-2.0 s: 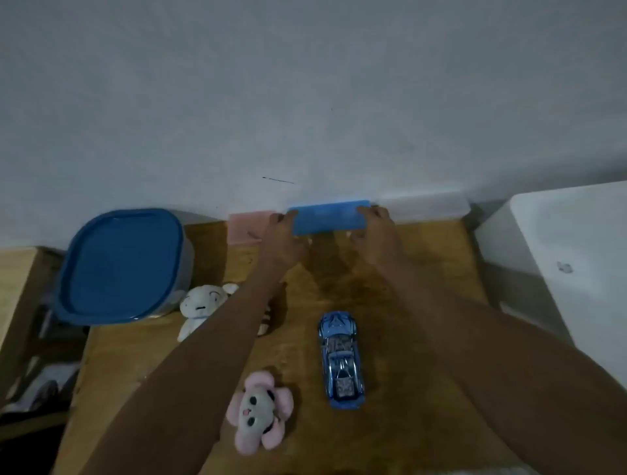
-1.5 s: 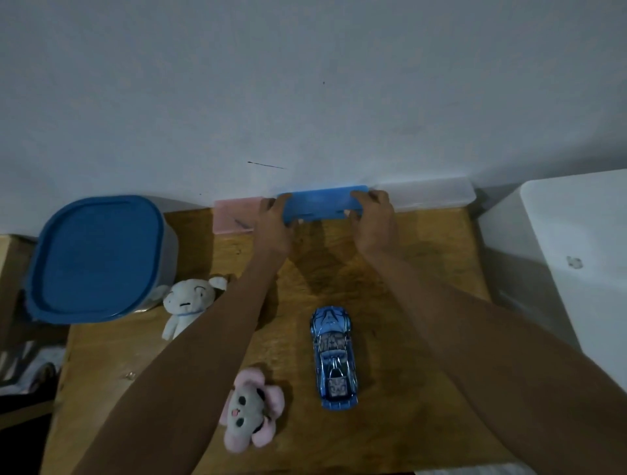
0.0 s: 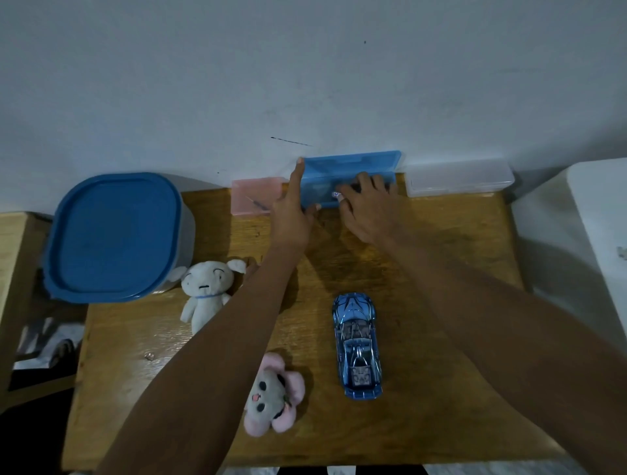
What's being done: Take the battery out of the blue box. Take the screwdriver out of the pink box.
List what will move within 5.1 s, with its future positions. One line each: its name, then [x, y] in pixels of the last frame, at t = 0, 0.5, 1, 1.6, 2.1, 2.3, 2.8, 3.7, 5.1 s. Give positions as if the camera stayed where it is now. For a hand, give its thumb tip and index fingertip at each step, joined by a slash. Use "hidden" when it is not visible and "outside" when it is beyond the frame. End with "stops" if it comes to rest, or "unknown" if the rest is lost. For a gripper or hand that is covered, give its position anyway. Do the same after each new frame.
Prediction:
bunch of blue-and-white batteries: [338, 195] [337, 194] [337, 194] [339, 191] [341, 188] [344, 208] [348, 222] [362, 223] [362, 223]
left hand: [313, 207]/[295, 159] [311, 207]/[295, 161] [311, 207]/[298, 167] [309, 207]/[296, 165] [310, 207]/[297, 162] [311, 206]/[300, 159] [315, 204]/[306, 156] [308, 206]/[304, 166] [243, 216]/[235, 186]
right hand: [344, 199]/[347, 189] [338, 196]/[346, 195] [337, 187]/[347, 193] [340, 183]/[344, 185] [345, 191]/[344, 179] [346, 213]/[344, 200] [352, 227]/[354, 216] [387, 179]/[391, 166] [261, 214]/[261, 190]

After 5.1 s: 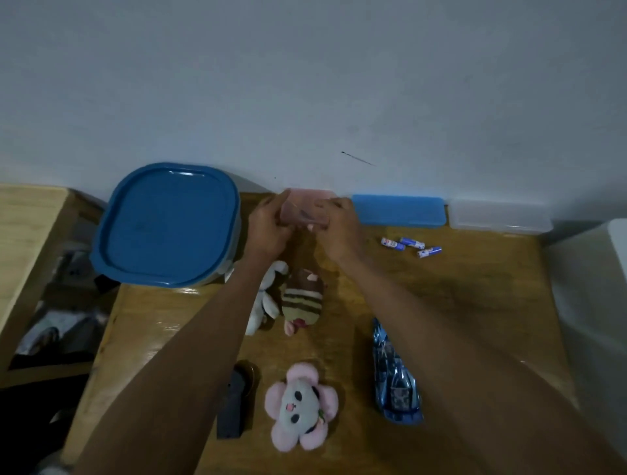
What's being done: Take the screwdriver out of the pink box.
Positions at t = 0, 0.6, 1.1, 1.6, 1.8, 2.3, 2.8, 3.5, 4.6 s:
small black screwdriver: hidden hidden hidden hidden hidden hidden [307, 216] [307, 208] [327, 214]
left hand: [294, 223]/[290, 193] [295, 221]/[293, 197] [281, 221]/[294, 202] [283, 220]/[293, 198] [284, 220]/[293, 196] [284, 216]/[283, 179] [288, 220]/[283, 173] [287, 223]/[279, 171] [293, 219]/[297, 196]
right hand: [314, 223]/[316, 200] [316, 219]/[314, 204] [306, 224]/[304, 200] [310, 225]/[307, 200] [310, 223]/[305, 199] [304, 207]/[307, 192] [326, 189]/[329, 178] [311, 206]/[313, 204] [329, 217]/[327, 206]

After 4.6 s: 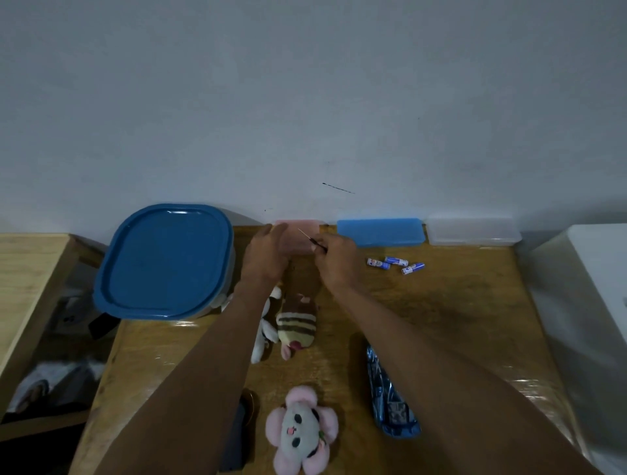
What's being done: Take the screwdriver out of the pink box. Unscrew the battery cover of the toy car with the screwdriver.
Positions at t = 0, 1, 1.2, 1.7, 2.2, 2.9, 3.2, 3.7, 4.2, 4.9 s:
blue toy car: [390, 391] [396, 385] [392, 370] [384, 347] [384, 367] [392, 380] [397, 389] [410, 395] stops
small black screwdriver: [313, 241] [447, 381] [453, 382] [460, 367] [473, 362] [477, 360] [456, 356] [450, 352] [443, 353] [439, 351]
black battery cover: hidden hidden hidden hidden hidden [394, 376] [398, 382] [410, 384] [405, 384] [407, 380]
left hand: [283, 248]/[286, 227] [414, 392]/[393, 348] [427, 392]/[398, 339] [408, 359]/[387, 333] [407, 381]/[404, 347] [395, 361]/[397, 338] [412, 394]/[400, 353] [423, 406]/[410, 358] [416, 407]/[401, 360] [419, 400]/[401, 355]
right hand: [316, 243]/[314, 234] [445, 382]/[447, 380] [450, 385]/[450, 385] [455, 368]/[456, 368] [466, 362]/[467, 359] [465, 354]/[471, 344] [458, 347]/[471, 338] [448, 346]/[460, 335] [440, 345]/[452, 337] [433, 340]/[446, 335]

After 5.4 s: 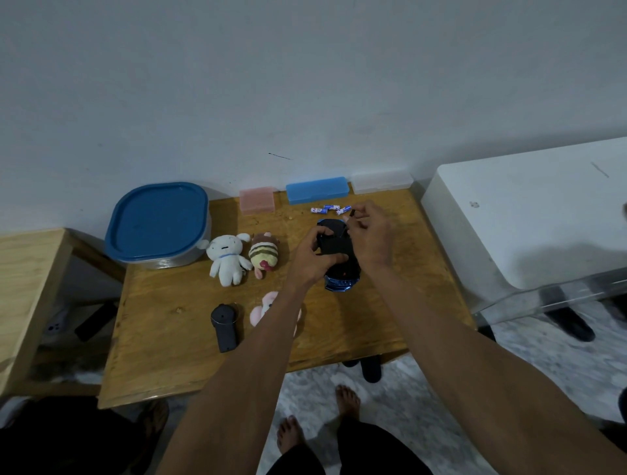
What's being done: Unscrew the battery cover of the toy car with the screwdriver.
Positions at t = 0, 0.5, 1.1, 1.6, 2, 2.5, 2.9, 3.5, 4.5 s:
small black screwdriver: [348, 219] [344, 216] [343, 211] [346, 213] [345, 214] [349, 213] [347, 213] [350, 209] [379, 228]
right hand: [348, 216]/[352, 210] [344, 212]/[348, 204] [344, 209]/[348, 199] [346, 211]/[349, 203] [345, 211]/[346, 200] [351, 211]/[351, 197] [347, 212]/[347, 199] [350, 211]/[350, 198] [375, 235]/[378, 224]

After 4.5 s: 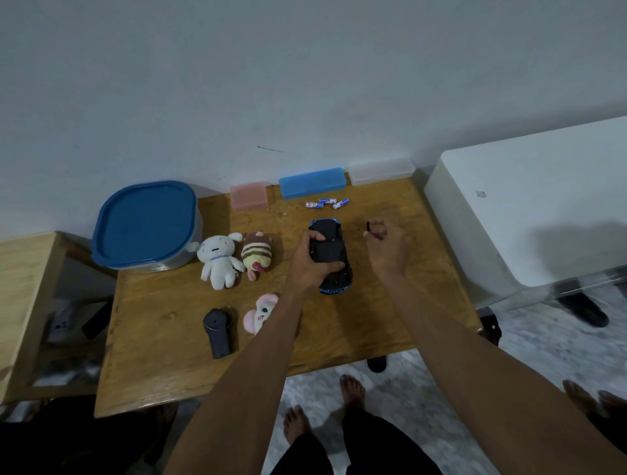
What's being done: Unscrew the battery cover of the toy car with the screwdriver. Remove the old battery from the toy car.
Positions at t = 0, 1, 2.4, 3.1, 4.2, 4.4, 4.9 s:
blue toy car: [330, 256] [324, 263] [309, 264] [314, 247] stops
small black screwdriver: [368, 228] [375, 290] stops
black battery cover: [330, 252] [323, 261] [347, 281] [341, 286] stops
blue-and-white battery: hidden hidden [308, 256] [313, 238] [312, 232] [328, 212] hidden
blue-and-white battery: hidden hidden [310, 262] [315, 245] [315, 241] [318, 239] hidden
blue-and-white battery: hidden hidden [312, 269] [318, 252] [317, 248] [321, 245] hidden
left hand: [342, 266]/[323, 244] [336, 281]/[316, 251] [320, 283]/[304, 246] [329, 278]/[308, 227] [326, 272]/[311, 223] [325, 274]/[310, 224] [318, 275]/[312, 223]
right hand: [367, 233]/[370, 221] [328, 249]/[326, 237] [352, 266]/[350, 264] [323, 231]/[326, 231] [316, 225]/[322, 224] [327, 215]/[332, 210] [310, 239]/[310, 235]

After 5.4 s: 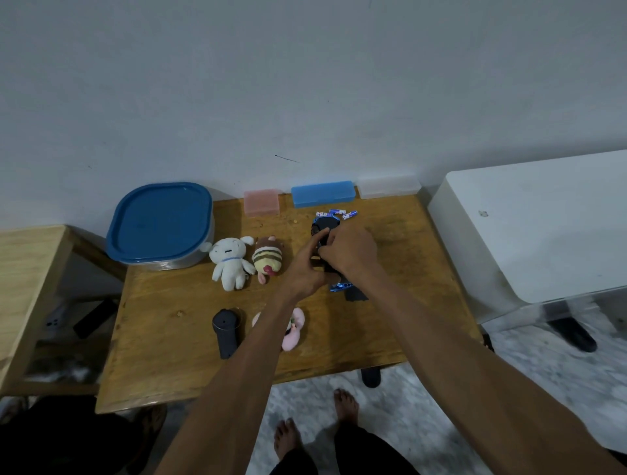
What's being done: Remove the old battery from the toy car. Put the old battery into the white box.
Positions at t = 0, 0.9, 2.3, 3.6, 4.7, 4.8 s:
blue-and-white battery: hidden [329, 253] [331, 245] [403, 211] [412, 189] [412, 184]
left hand: [338, 282]/[328, 233] [323, 278]/[320, 229] [332, 275]/[322, 226] [368, 212]/[358, 193] [379, 197]/[372, 169] [380, 197]/[371, 168]
right hand: [322, 242]/[331, 242] [344, 221]/[347, 241] [333, 237]/[340, 236] [392, 201]/[393, 200] [399, 183]/[408, 169] [400, 177]/[414, 167]

